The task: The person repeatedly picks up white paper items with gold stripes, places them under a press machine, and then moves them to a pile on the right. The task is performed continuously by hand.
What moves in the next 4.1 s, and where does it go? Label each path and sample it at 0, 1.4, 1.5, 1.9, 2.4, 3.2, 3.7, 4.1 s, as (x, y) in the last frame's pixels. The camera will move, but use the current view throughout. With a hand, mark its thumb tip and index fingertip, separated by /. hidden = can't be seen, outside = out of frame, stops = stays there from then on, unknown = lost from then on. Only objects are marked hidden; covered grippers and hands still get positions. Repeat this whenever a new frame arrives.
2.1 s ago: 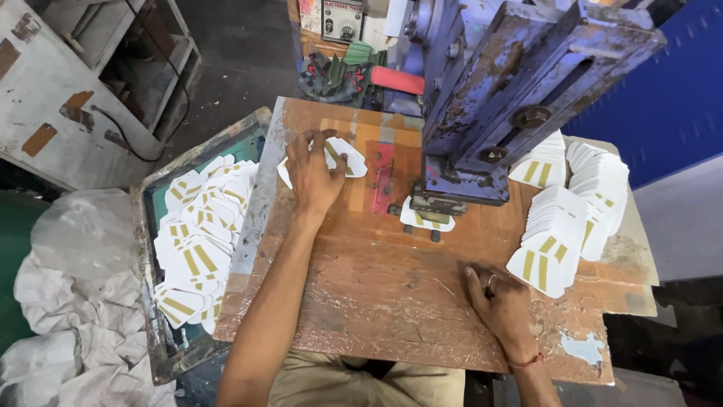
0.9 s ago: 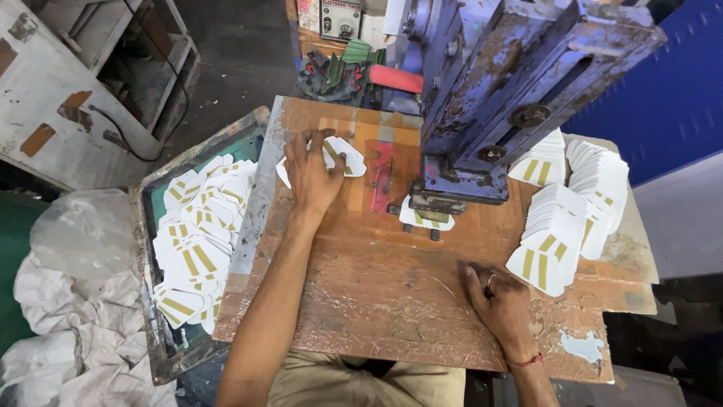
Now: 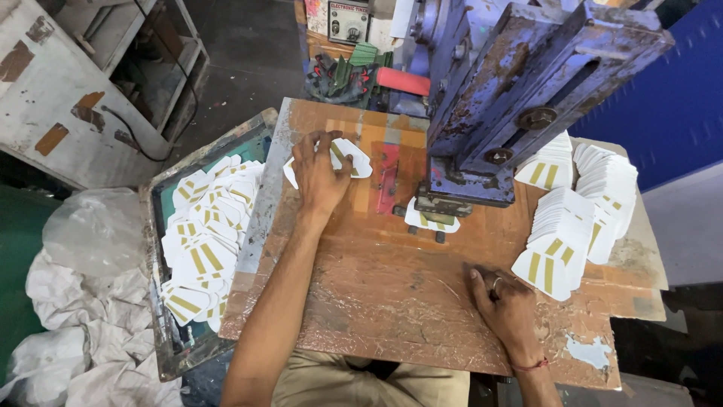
white card with gold stripes: (432, 218) (432, 218) (432, 218) (432, 218) (432, 218) (432, 224) (334, 151) (329, 155)
white card with gold stripes: (542, 272) (542, 272) (542, 272) (542, 272) (548, 269) (469, 270) (436, 219) (440, 223)
left hand: (348, 160)/(337, 134) (351, 158)/(329, 123) (349, 157)/(329, 122) (358, 166)/(351, 139) (354, 171)/(355, 152) (409, 211)/(414, 193) (321, 154)/(311, 134) (344, 159)/(339, 133)
right hand: (475, 274)/(480, 281) (479, 275)/(486, 282) (478, 273)/(484, 280) (485, 279)/(493, 292) (537, 279)/(542, 267) (427, 337)/(448, 288) (395, 274)/(410, 234) (539, 270)/(572, 245)

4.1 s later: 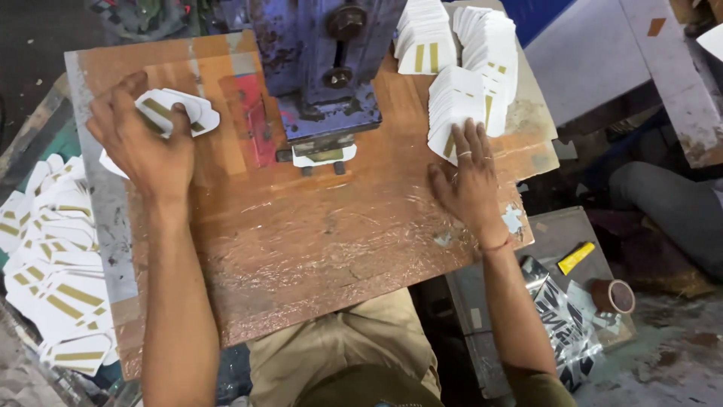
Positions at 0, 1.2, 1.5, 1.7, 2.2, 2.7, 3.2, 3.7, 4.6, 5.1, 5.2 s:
white card with gold stripes: (324, 153) (277, 115) (240, 126) (229, 117) (206, 112) (178, 104) (153, 118) (153, 118) hidden hidden hidden
white card with gold stripes: (456, 142) (384, 201) (384, 204) (374, 144) (322, 158) (322, 153) (322, 153) (261, 110) (168, 106) (167, 114) (167, 114)
white card with gold stripes: hidden (409, 169) (409, 169) (409, 169) (409, 169) (421, 160) (352, 192) (346, 141) (326, 157) stops
white card with gold stripes: hidden hidden hidden hidden hidden hidden (418, 167) (418, 167) (434, 172) (363, 199) (361, 197)
left hand: (176, 116)/(144, 85) (260, 121)/(260, 105) (242, 134)/(221, 123) (233, 124)/(217, 111) (201, 108)/(194, 107) (174, 108)/(161, 102) (258, 137)/(252, 102) (236, 118)/(238, 106) (139, 107)/(112, 84) (286, 150)/(278, 116) (286, 153)/(285, 136)
right hand: (435, 165)/(458, 128) (380, 225)/(377, 213) (356, 271)/(360, 229) (335, 212)/(344, 156) (304, 220)/(301, 181) (420, 185)/(427, 166) (369, 218)/(368, 205) (317, 209)/(319, 157) (428, 191)/(434, 168) (363, 240)/(368, 211) (346, 268)/(348, 216)

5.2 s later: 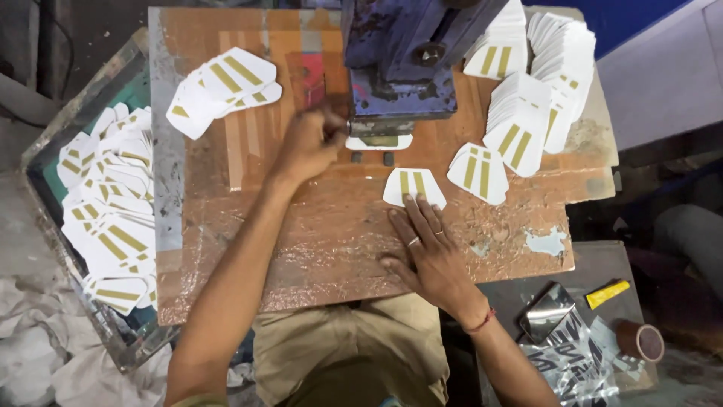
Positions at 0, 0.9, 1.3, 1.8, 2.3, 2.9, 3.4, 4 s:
white card with gold stripes: (378, 139) (253, 76) (245, 75) (245, 75) hidden hidden hidden hidden
white card with gold stripes: (413, 189) (380, 138) (380, 138) (379, 136) (264, 86) (257, 85) (257, 85) hidden
white card with gold stripes: (479, 176) (485, 172) (423, 184) (427, 165) (381, 141) (378, 139) (374, 135) (246, 76)
white card with gold stripes: hidden hidden (484, 165) (484, 165) (484, 165) (430, 179) (424, 168) (369, 131)
left hand: (342, 132)/(344, 115) (245, 78)/(216, 36) (300, 95)/(294, 58) (343, 131)/(348, 118) (245, 75)/(216, 37) (267, 76)/(256, 46) (341, 128)/(341, 117) (252, 83)/(235, 45)
right hand: (383, 257)/(395, 205) (464, 181)/(483, 159) (423, 217)/(424, 203) (387, 239)/(403, 183) (351, 214)/(356, 172) (431, 197)/(435, 186) (388, 241)/(403, 188) (352, 214)/(362, 170)

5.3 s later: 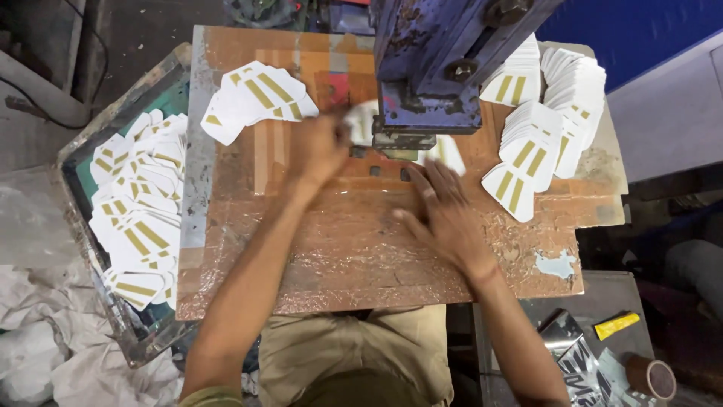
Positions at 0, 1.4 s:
white card with gold stripes: (364, 122) (274, 83)
white card with gold stripes: (442, 155) (409, 154)
left hand: (347, 127)/(347, 112) (331, 94)/(319, 57)

